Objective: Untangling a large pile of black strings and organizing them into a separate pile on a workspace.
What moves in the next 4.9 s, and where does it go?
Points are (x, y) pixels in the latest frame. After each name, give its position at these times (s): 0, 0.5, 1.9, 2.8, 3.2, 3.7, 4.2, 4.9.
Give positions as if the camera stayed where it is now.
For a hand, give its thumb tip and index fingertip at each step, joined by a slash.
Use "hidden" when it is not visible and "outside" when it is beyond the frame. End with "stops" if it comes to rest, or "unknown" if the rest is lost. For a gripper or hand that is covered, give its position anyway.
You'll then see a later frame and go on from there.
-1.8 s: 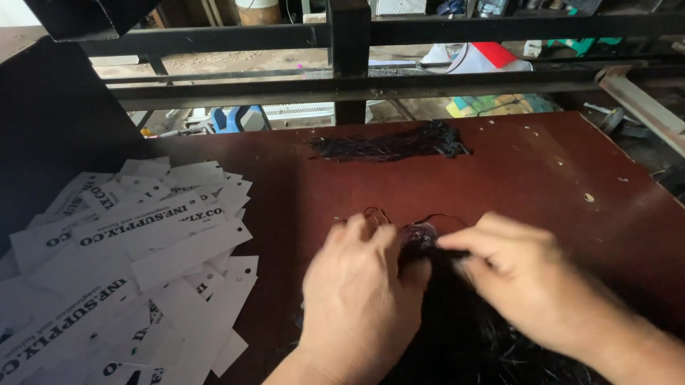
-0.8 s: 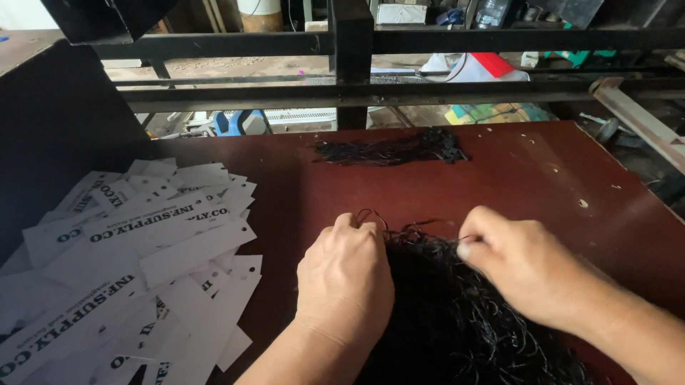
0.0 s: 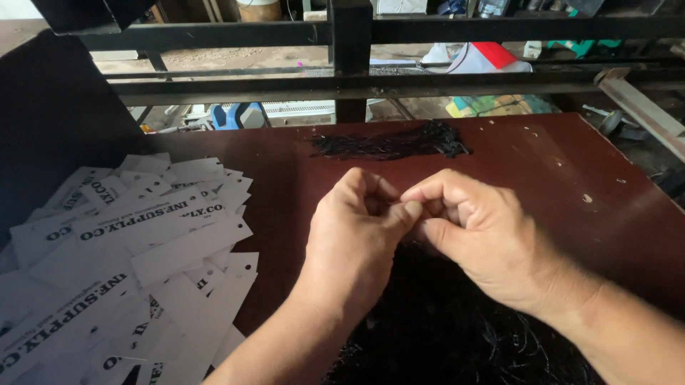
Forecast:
black tag string: (415, 212) (451, 175) (391, 138) hidden hidden hidden hidden hidden
black tag string: hidden hidden hidden hidden hidden (413, 212) (447, 217) (453, 198)
left hand: (416, 205)/(395, 209) (406, 209)/(400, 230) (316, 142)/(322, 149) (297, 145)/(290, 139) (373, 243)/(367, 242) (394, 214)/(404, 209) (449, 234)/(432, 250) (382, 245)/(365, 261)
right hand: (417, 228)/(403, 207) (508, 128)/(522, 117) (464, 132)/(459, 131) (492, 133)/(489, 121) (438, 239)/(425, 232) (419, 215)/(409, 195) (445, 182)/(443, 185) (519, 164)/(510, 168)

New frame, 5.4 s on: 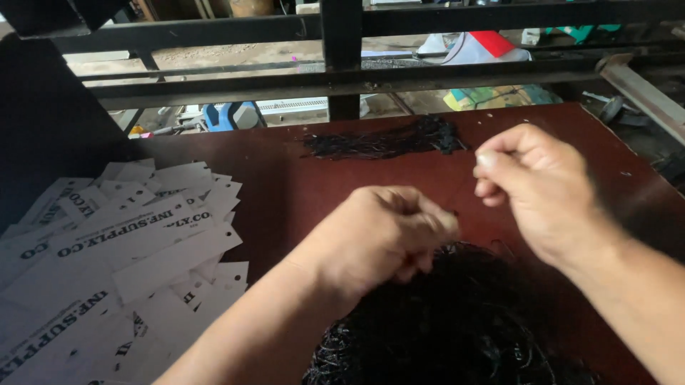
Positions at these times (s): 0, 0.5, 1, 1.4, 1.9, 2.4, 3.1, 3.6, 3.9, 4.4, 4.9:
black tag string: (467, 192) (402, 172) (390, 135) (388, 137) hidden hidden hidden hidden hidden hidden hidden
black tag string: hidden hidden hidden hidden hidden hidden (405, 202) (430, 221) (443, 204) (450, 168) (396, 175)
left hand: (460, 225)/(448, 236) (318, 178)/(309, 192) (312, 144)/(317, 146) (321, 146)/(325, 140) (332, 183)/(300, 207) (370, 258)/(367, 234) (358, 190)/(368, 191) (439, 214)/(425, 210) (442, 198)/(393, 146) (377, 188)/(383, 197) (316, 179)/(310, 187)
right hand: (480, 159)/(482, 158) (490, 160)/(483, 162) (461, 126)/(457, 126) (453, 129)/(447, 128) (459, 176)/(448, 167) (451, 211)/(443, 206) (456, 195)/(456, 199) (431, 200)/(429, 226) (441, 180)/(426, 179) (524, 138)/(529, 135) (475, 172)/(479, 173)

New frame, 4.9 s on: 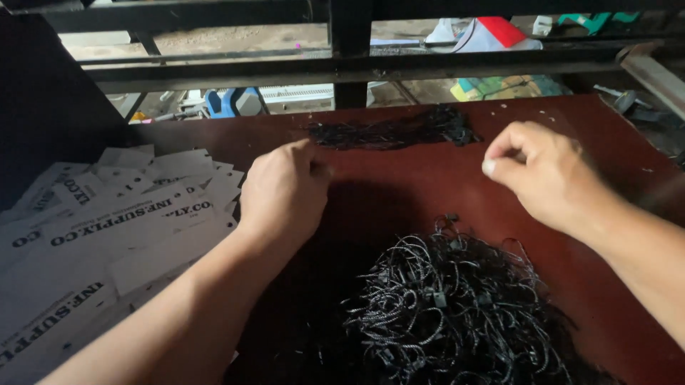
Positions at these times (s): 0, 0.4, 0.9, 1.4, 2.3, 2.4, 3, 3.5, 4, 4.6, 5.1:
tangled pile of black strings: (439, 315) (439, 315) (439, 315) (439, 315) (439, 315) (439, 315) (433, 310) (456, 290) (422, 291) (436, 309) (443, 293)
black tag string: (407, 167) (397, 125) (396, 127) hidden hidden hidden hidden hidden hidden hidden hidden
left hand: (322, 170)/(315, 178) (317, 135)/(329, 136) (315, 132)/(330, 138) (342, 163)/(312, 152) (380, 231)/(372, 220) (376, 233)/(369, 222) outside/(395, 243) (397, 306)/(398, 218) (358, 242)/(360, 206) (344, 238)/(349, 204) (345, 196)/(362, 188)
right hand: (491, 165)/(494, 167) (470, 119)/(468, 118) (461, 123)/(459, 121) (467, 173)/(456, 162) (458, 231)/(458, 242) (461, 220)/(465, 234) (441, 227)/(427, 226) (480, 209)/(453, 204) (469, 233)/(448, 214) (478, 217)/(468, 213) (504, 191)/(486, 170)

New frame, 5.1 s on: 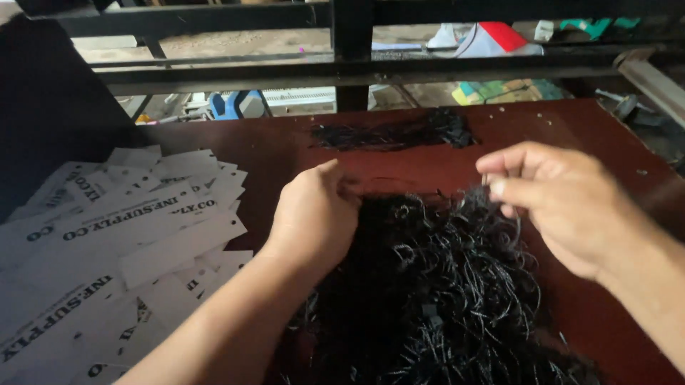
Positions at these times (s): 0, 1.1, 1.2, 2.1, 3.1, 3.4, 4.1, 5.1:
black tag string: hidden (464, 187) (456, 189) (426, 162) (400, 125) hidden hidden hidden
left hand: (341, 198)/(359, 190) (444, 205)/(391, 143) (464, 211)/(417, 125) (348, 169)/(358, 182) (329, 124)/(333, 125) (303, 153)/(297, 144) (352, 202)/(358, 194) (326, 196)/(317, 211)
right hand: (496, 194)/(479, 174) (479, 185)/(470, 180) (462, 179)/(453, 172) (502, 160)/(497, 150) (467, 117)/(462, 116) (499, 148)/(494, 135) (471, 209)/(455, 203) (478, 195)/(476, 196)

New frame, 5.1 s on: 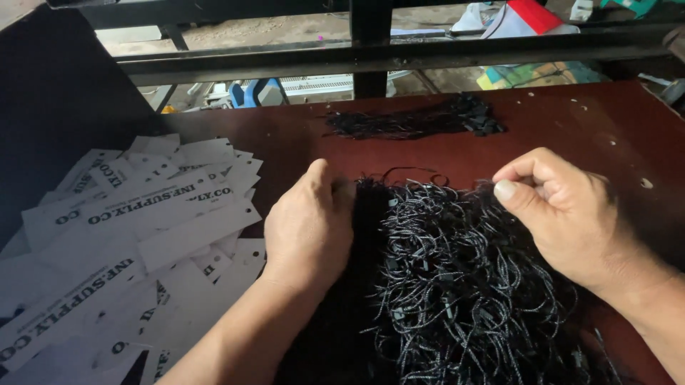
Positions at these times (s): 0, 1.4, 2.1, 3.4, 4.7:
black tag string: hidden hidden hidden (438, 184) (542, 146)
left hand: (342, 186)/(332, 201) (408, 169)/(411, 157) (428, 188)/(435, 170) (402, 199)/(418, 194) (384, 237)/(395, 194)
right hand: (502, 188)/(501, 189) (472, 156)/(467, 144) (452, 164)/(445, 162) (450, 189)/(445, 188) (683, 84)/outside

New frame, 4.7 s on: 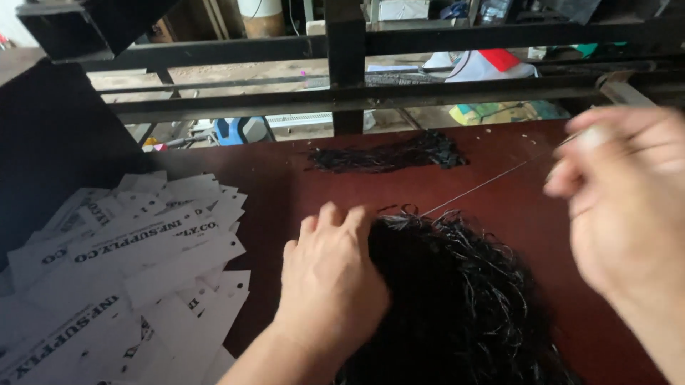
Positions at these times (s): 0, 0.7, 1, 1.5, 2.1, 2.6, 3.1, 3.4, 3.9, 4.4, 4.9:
black tag string: (487, 182) (476, 203) (451, 215) (429, 195) (401, 161) (394, 151) (395, 153) hidden hidden hidden hidden
black tag string: hidden hidden hidden hidden hidden hidden hidden hidden (375, 211) (370, 209) (399, 228)
left hand: (357, 266)/(367, 226) (340, 259)/(363, 223) (391, 235)/(363, 214) (370, 199)/(378, 220) (325, 171)/(331, 172) (327, 160)/(334, 163) (333, 160)/(336, 156) (310, 156)/(311, 147) (356, 232)/(351, 240) (375, 221)/(356, 221) (393, 224)/(384, 219)
right hand: (585, 133)/(592, 125) (566, 167)/(567, 160) (517, 198)/(511, 190) (498, 186)/(494, 191) (476, 159)/(471, 159) (456, 143)/(451, 144) (456, 149)/(450, 147) (477, 132)/(472, 131) (431, 230)/(423, 221) (432, 209)/(424, 198) (390, 247)/(397, 227)

